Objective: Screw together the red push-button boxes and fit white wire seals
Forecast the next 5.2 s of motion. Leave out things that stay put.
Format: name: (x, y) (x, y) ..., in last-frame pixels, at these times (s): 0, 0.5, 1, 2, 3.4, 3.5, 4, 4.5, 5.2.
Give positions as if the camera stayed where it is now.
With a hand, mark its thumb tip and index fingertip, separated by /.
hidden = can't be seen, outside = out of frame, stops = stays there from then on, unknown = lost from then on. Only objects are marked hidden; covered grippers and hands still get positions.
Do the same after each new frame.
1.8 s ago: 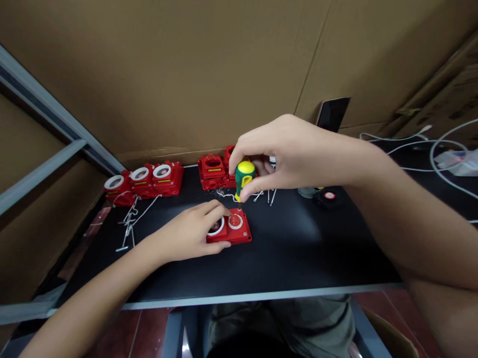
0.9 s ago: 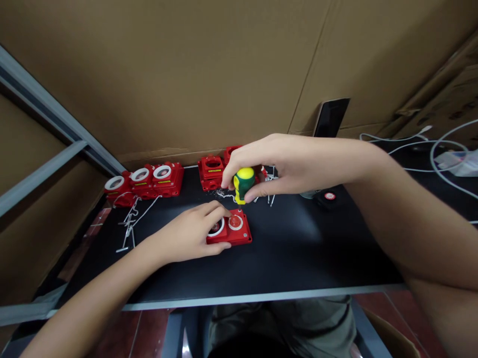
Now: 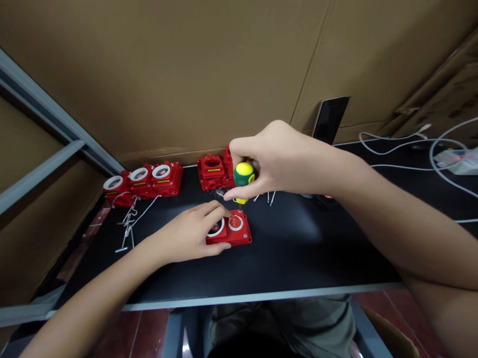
red push-button box with white ring: (228, 230) (228, 235) (217, 229) (219, 228) (207, 232) (209, 231) (203, 225) (203, 225) (203, 230)
green and yellow screwdriver: (243, 183) (244, 168) (268, 189) (246, 214) (246, 213) (248, 213) stops
left hand: (227, 245)/(230, 223) (225, 249)/(229, 228) (208, 243)/(224, 206) (211, 232)/(218, 211) (183, 237)/(215, 226) (184, 233)/(216, 223) (202, 237)/(193, 214) (208, 235)/(190, 218) (184, 235)/(202, 221)
right hand: (224, 198)/(248, 171) (232, 157)/(264, 147) (261, 167)/(276, 172) (253, 219)/(248, 214) (253, 219)/(249, 213) (253, 219)/(249, 212) (253, 222)/(250, 212) (253, 222)/(251, 212) (253, 227)/(251, 217)

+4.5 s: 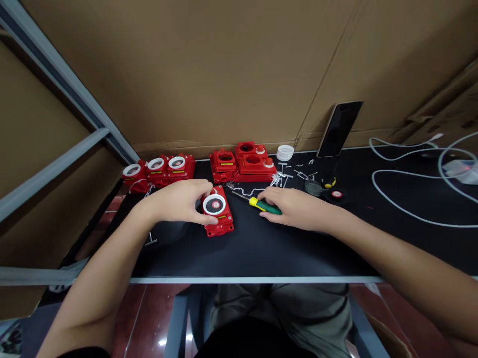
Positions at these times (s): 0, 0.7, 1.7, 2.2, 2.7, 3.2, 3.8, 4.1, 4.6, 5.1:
red push-button box with white ring: (217, 211) (216, 215) (206, 201) (206, 194) stops
white wire seal string: (248, 193) (248, 193) (248, 193) (252, 216) (254, 191) (233, 164) (222, 174) (224, 176) (222, 169) (245, 220)
left hand: (219, 221)/(203, 205) (197, 220)/(214, 208) (201, 212)/(215, 188) (253, 229)/(253, 198) (250, 205)/(241, 209) (210, 171)/(204, 176) (187, 177)/(183, 180) (187, 177)/(182, 180) (182, 174)/(177, 177) (217, 214)/(220, 225)
right hand: (261, 214)/(258, 206) (260, 219)/(258, 210) (268, 189)/(259, 191) (257, 204)/(255, 195) (273, 177)/(271, 174) (281, 164)/(279, 159) (276, 175)/(272, 176) (280, 170)/(273, 177) (284, 166)/(277, 178) (274, 174)/(271, 185)

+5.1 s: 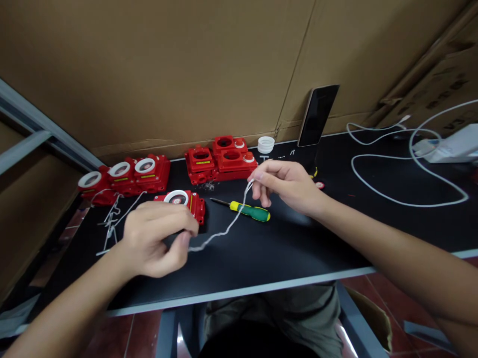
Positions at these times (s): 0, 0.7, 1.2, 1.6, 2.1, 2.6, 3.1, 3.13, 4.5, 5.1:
white wire seal string: (223, 232) (228, 241) (226, 245) (226, 244) (225, 241) (226, 236) (232, 239) (232, 239) (235, 237) (234, 235)
left hand: (188, 229)/(192, 242) (242, 227)/(227, 234) (239, 226)/(220, 234) (239, 224)/(224, 232) (238, 227)/(222, 234) (241, 234)/(227, 235) (249, 233)/(232, 241) (249, 233)/(232, 242) (242, 236)/(236, 240) (239, 245)/(233, 245)
right hand: (250, 175)/(250, 186) (228, 229)/(232, 232) (277, 149)/(279, 155) (279, 158)/(280, 155) (284, 153)/(283, 156) (238, 237)/(238, 233) (235, 245)/(238, 239) (235, 245)/(238, 240) (234, 247)/(239, 239) (234, 249)/(236, 240)

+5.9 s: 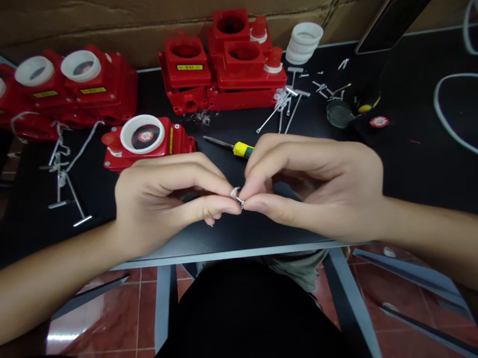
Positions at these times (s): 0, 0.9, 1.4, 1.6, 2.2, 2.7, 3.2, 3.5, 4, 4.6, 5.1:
white wire seal string: (235, 195) (238, 198) (240, 200) (240, 202) (240, 203) (238, 202) (235, 197) (236, 199) (239, 205) (239, 196) (238, 204)
left hand: (241, 210)/(235, 211) (233, 190)/(233, 193) (241, 204)/(236, 198) (251, 210)/(239, 203) (237, 207)/(244, 206) (237, 206)/(236, 196) (242, 208)/(232, 198) (243, 210)/(233, 199) (240, 204)/(248, 199) (247, 203)/(245, 200) (241, 218)/(240, 223)
right hand: (240, 218)/(241, 208) (241, 229)/(246, 209) (241, 228)/(248, 203) (238, 224)/(247, 201) (232, 220)/(246, 196) (229, 215)/(238, 190) (234, 224)/(244, 198) (237, 216)/(244, 204) (237, 211)/(248, 200) (240, 208)/(247, 213) (244, 215)/(244, 218)

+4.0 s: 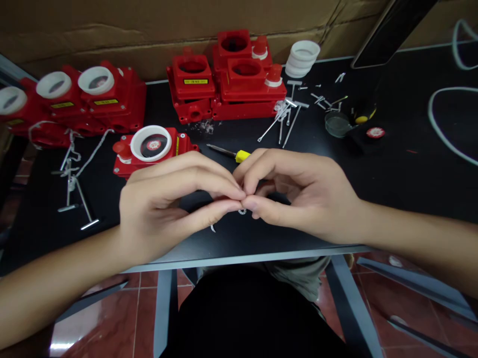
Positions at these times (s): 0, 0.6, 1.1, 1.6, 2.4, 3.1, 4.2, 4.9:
small silver screw: (242, 202) (242, 199) (242, 209) (241, 210) (245, 215) (244, 215) (241, 200) (240, 208)
left hand: (242, 210)/(250, 205) (249, 209)/(247, 206) (243, 223)/(242, 228) (243, 227)/(246, 222) (247, 223)/(248, 219) (256, 229)/(247, 228) (244, 212)/(248, 212) (246, 212)/(242, 212)
right hand: (239, 217)/(250, 206) (242, 213)/(248, 219) (246, 221)/(246, 223) (248, 228)/(241, 225) (262, 234)/(242, 231) (253, 224)/(245, 219) (240, 205)/(242, 207) (240, 214)/(243, 211)

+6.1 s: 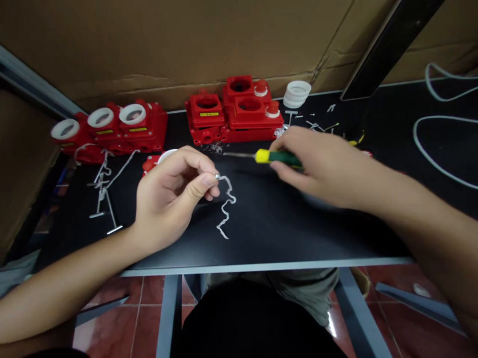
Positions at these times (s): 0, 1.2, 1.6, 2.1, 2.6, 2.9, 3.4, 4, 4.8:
red push-button box with white ring: (157, 162) (157, 162) (157, 162) (157, 162) (157, 162) (157, 162) (157, 162) (188, 176) (193, 169)
green and yellow screwdriver: (267, 156) (289, 171) (290, 171) (288, 171) (287, 168) (282, 169) (273, 182) (271, 175) (268, 174)
small silver screw: (217, 177) (219, 181) (220, 178) (220, 176) (221, 173) (220, 172) (216, 189) (224, 185) (225, 182)
left hand: (228, 176)/(217, 184) (226, 183)/(221, 188) (225, 180)/(219, 184) (226, 177)/(218, 181) (228, 180)/(221, 176) (226, 186)/(221, 175) (236, 210)/(225, 182) (201, 199)/(209, 165) (211, 191)/(213, 157)
right hand: (274, 163)/(271, 159) (274, 186)/(283, 175) (275, 184)/(285, 172) (276, 180)/(282, 175) (274, 178)/(282, 175) (271, 179)/(276, 178) (262, 192)/(267, 196) (262, 183)/(271, 187) (259, 180)/(270, 184)

